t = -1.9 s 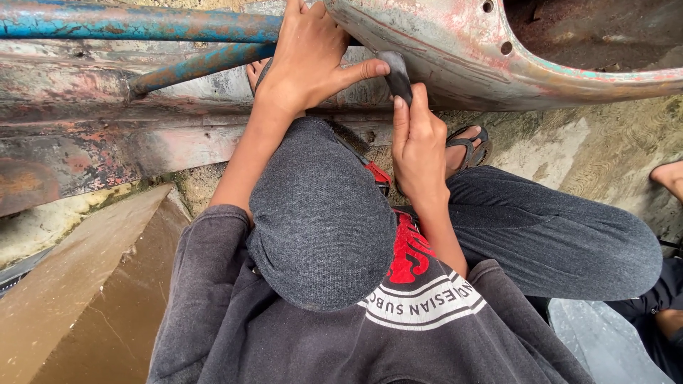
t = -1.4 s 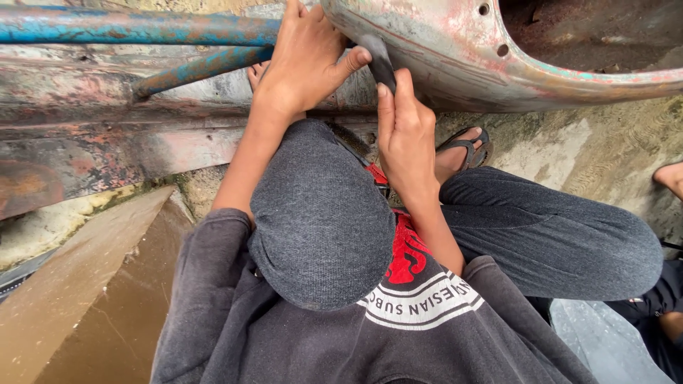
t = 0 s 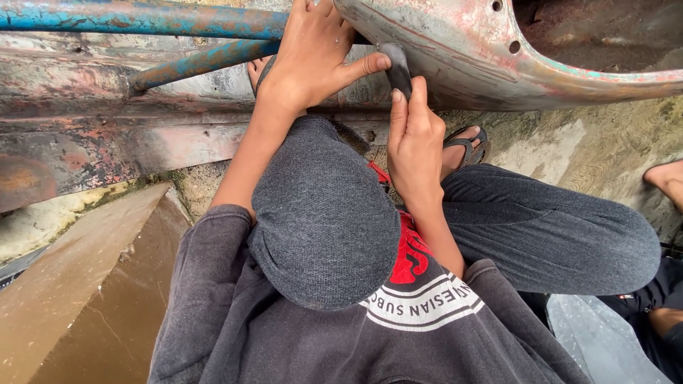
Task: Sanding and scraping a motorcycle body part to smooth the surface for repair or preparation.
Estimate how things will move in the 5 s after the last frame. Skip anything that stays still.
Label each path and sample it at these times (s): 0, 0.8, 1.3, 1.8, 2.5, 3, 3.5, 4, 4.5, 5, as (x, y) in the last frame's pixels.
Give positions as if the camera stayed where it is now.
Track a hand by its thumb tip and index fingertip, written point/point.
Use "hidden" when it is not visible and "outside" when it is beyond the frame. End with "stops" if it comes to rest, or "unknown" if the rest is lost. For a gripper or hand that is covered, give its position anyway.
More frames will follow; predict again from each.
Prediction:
metal scraper knife: (399, 77) (394, 71) (388, 70) (380, 55) (409, 86) (405, 88) (402, 86) (402, 84) (395, 72) (407, 87)
left hand: (392, 64)/(354, 25) (386, 58)/(347, 39) (385, 56)/(363, 28) (376, 52)/(359, 41) (400, 71)/(357, 34) (396, 69)/(362, 29) (396, 66)/(365, 24) (394, 63)/(359, 27) (386, 53)/(351, 50) (400, 69)/(367, 28)
right hand: (397, 98)/(407, 79) (393, 92)/(406, 74) (388, 93)/(404, 71) (378, 83)/(386, 70) (402, 107)/(406, 99) (398, 106)/(407, 94) (398, 102)/(401, 93) (399, 101)/(409, 85) (394, 92)/(407, 68) (401, 107)/(412, 93)

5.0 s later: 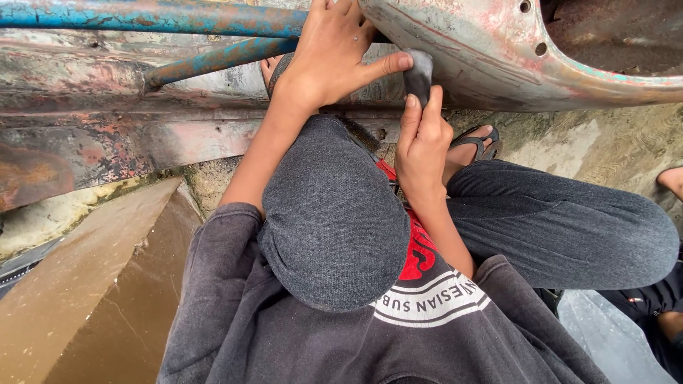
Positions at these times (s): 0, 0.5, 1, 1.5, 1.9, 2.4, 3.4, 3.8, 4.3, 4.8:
metal scraper knife: (418, 84) (417, 84) (413, 76) (422, 83) (421, 85) (418, 87) (413, 76) (416, 83) (411, 72) (417, 77)
left hand: (411, 66)/(378, 23) (411, 64)/(377, 22) (406, 57)/(374, 28) (413, 61)/(370, 35) (411, 64)/(352, 44) (408, 64)/(346, 43) (404, 56)/(358, 28) (406, 64)/(348, 35) (401, 50)/(338, 46) (406, 56)/(352, 39)
right hand: (412, 104)/(423, 90) (410, 101)/(424, 83) (405, 93)/(420, 76) (415, 99)/(423, 87) (416, 102)/(423, 91) (414, 103)/(421, 93) (410, 94)/(415, 81) (412, 100)/(414, 90) (411, 92)/(422, 71) (416, 97)/(423, 81)

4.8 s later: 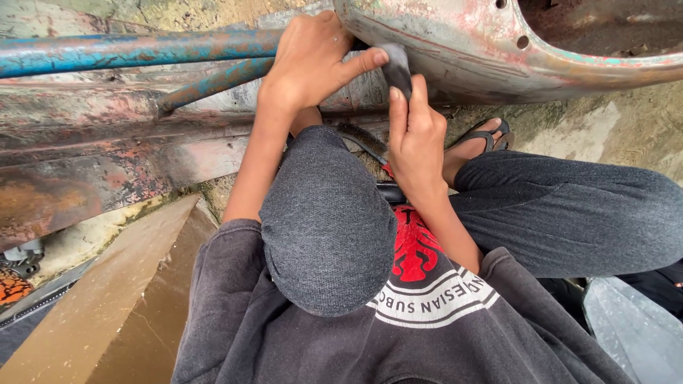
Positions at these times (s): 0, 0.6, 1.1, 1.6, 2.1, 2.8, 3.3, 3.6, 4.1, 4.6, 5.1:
metal scraper knife: (398, 77) (394, 77) (378, 55) (407, 132) (385, 150) (429, 168) (424, 110) (425, 126) (438, 144) (470, 137) (511, 129)
left hand: (385, 58)/(335, 48) (384, 56)/(341, 44) (360, 34)/(319, 59) (346, 60)/(327, 68) (347, 58)/(398, 53) (133, 149)/(155, 78) outside/(142, 254) (122, 381)/(160, 253) (374, 221)/(396, 175) (429, 111)/(395, 81) (451, 99)/(408, 53)
right hand: (397, 96)/(403, 79) (390, 93)/(394, 78) (376, 78)/(391, 51) (410, 156)/(420, 133) (398, 172)/(400, 152) (418, 175)/(424, 148) (416, 104)/(403, 96) (416, 129)/(425, 119) (441, 158)/(447, 132) (510, 121)/(520, 119) (507, 136)/(468, 92)

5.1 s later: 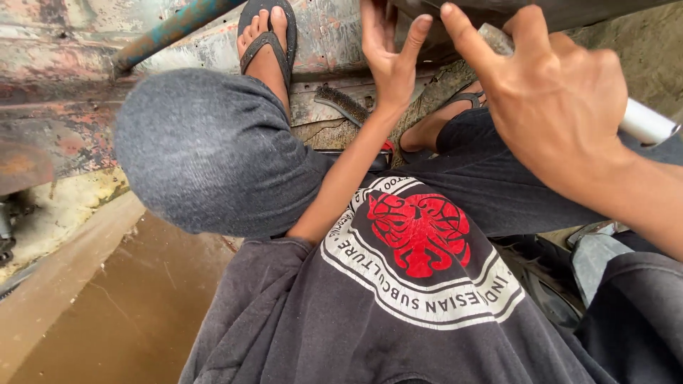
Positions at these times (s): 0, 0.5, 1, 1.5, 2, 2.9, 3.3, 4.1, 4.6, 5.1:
metal scraper knife: (507, 46) (493, 52) (452, 19) (450, 24) (427, 7) (432, 13) (422, 12) (419, 10) (422, 9) outside
left hand: (433, 29)/outside (444, 30)/outside (437, 21)/outside (437, 20)/outside (418, 12)/outside (429, 20)/outside (421, 22)/outside (412, 20)/outside (414, 21)/outside (402, 8)/outside
right hand: (502, 59)/(454, 1) (506, 83)/(492, 30) (488, 70)/(459, 15) (477, 78)/(454, 17) (468, 69)/(440, 5) (474, 69)/(451, 10) (467, 71)/(448, 10) (464, 79)/(455, 12) (467, 77)/(460, 11) (473, 64)/(463, 0)

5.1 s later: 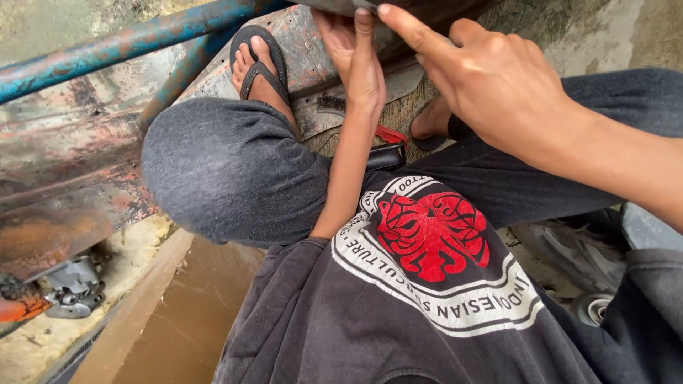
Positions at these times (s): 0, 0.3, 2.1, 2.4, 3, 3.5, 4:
left hand: (369, 19)/outside (376, 20)/outside (398, 32)/(360, 0) (394, 28)/outside (385, 18)/outside (378, 19)/outside (373, 25)/outside
right hand: (427, 55)/(391, 4) (420, 69)/(384, 1) (433, 59)/(399, 14) (431, 62)/(394, 12) (431, 56)/(399, 7) (435, 64)/(398, 3) (431, 69)/(394, 5)

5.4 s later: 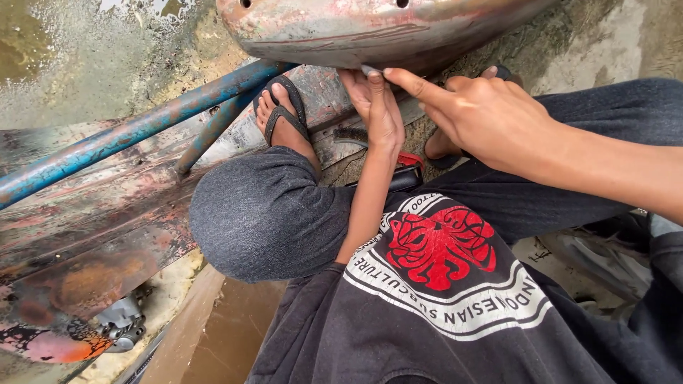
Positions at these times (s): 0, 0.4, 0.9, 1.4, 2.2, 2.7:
left hand: (377, 76)/(346, 49) (381, 75)/(351, 49) (371, 78)/(346, 50) (380, 76)/(348, 50) (381, 76)/(322, 66) (376, 81)/(324, 69)
right hand: (427, 137)/(398, 66) (431, 125)/(402, 65) (429, 114)/(394, 66) (433, 115)/(400, 67) (434, 113)/(403, 68) (428, 123)/(395, 73)

